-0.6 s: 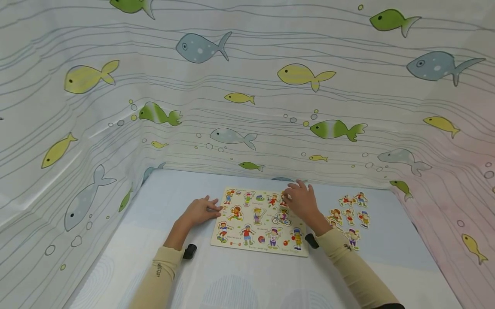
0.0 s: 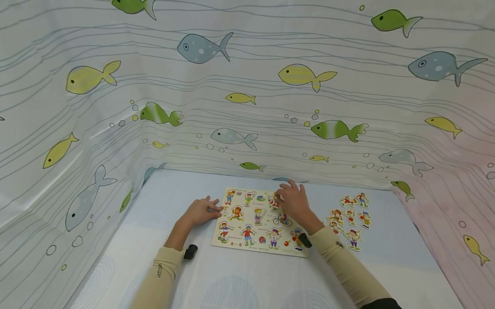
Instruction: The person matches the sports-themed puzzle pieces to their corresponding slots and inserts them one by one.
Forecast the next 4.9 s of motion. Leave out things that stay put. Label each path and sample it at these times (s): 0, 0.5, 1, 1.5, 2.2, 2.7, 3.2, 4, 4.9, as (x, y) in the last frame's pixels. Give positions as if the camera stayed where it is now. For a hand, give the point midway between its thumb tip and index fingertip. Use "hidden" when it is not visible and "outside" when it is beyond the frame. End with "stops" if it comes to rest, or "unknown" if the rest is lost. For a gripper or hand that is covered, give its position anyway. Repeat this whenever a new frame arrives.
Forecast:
volleyball player puzzle piece: (275, 200) (269, 199) (262, 199) (254, 198) (245, 199) (237, 200) (232, 198) (228, 199) (228, 199)
right hand: (272, 199) (265, 198) (258, 197) (250, 196) (240, 196) (233, 196) (229, 196) (225, 197) (224, 197)

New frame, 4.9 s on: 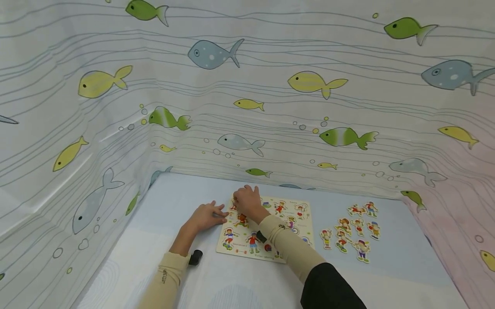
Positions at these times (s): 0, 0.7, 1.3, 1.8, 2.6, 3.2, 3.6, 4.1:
right hand: (230, 202) (233, 203) (242, 206) (247, 209) (264, 213) (276, 215) (284, 215) (299, 212)

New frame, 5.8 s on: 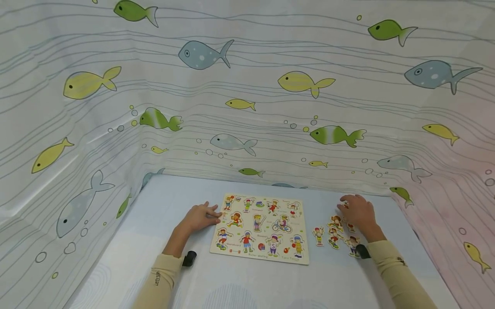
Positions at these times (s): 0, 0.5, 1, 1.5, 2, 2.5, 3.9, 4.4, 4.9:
red-shirted soccer player puzzle piece: (347, 207) (347, 207) (347, 207) (346, 207) (344, 207) (336, 205) (311, 203) (299, 204) (291, 203)
right hand: (337, 205) (342, 207) (347, 209) (348, 209) (345, 208) (338, 205) (309, 202) (297, 202) (288, 202)

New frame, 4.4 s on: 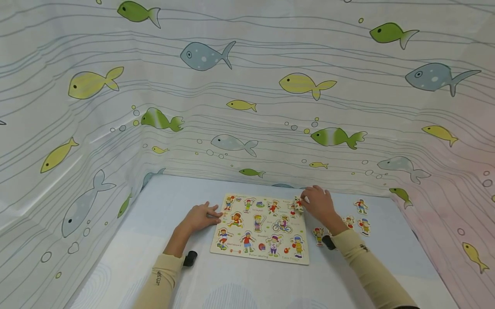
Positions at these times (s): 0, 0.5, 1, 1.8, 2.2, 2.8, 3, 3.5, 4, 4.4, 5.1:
red-shirted soccer player puzzle piece: (299, 204) (291, 204) (285, 204) (276, 207) stops
right hand: (298, 202) (288, 202) (281, 202) (273, 204) (271, 206) (270, 206) (270, 206) (269, 207) (270, 207) (274, 204) (293, 201)

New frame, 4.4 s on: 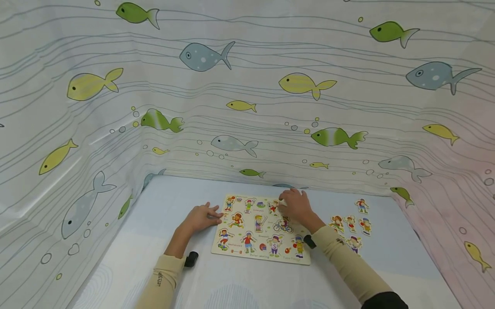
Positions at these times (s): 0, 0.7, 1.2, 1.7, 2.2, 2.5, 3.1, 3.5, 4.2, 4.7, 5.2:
right hand: (275, 204) (294, 201) (309, 202) (323, 203) (336, 204) (343, 205) (354, 205) (358, 206) (362, 207) (362, 208) (356, 207)

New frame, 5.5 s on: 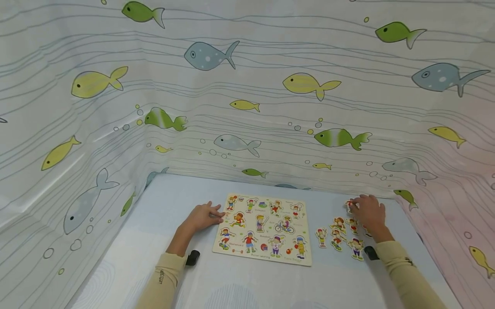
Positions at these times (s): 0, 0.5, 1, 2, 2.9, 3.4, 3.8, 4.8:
skater puzzle piece with red top and blue trousers: (353, 207) (340, 206) (327, 206) (299, 216) (268, 229) (255, 238) (250, 242) (249, 243)
right hand: (349, 207) (336, 206) (323, 206) (293, 217) (262, 230) (251, 236) (245, 241) (243, 243)

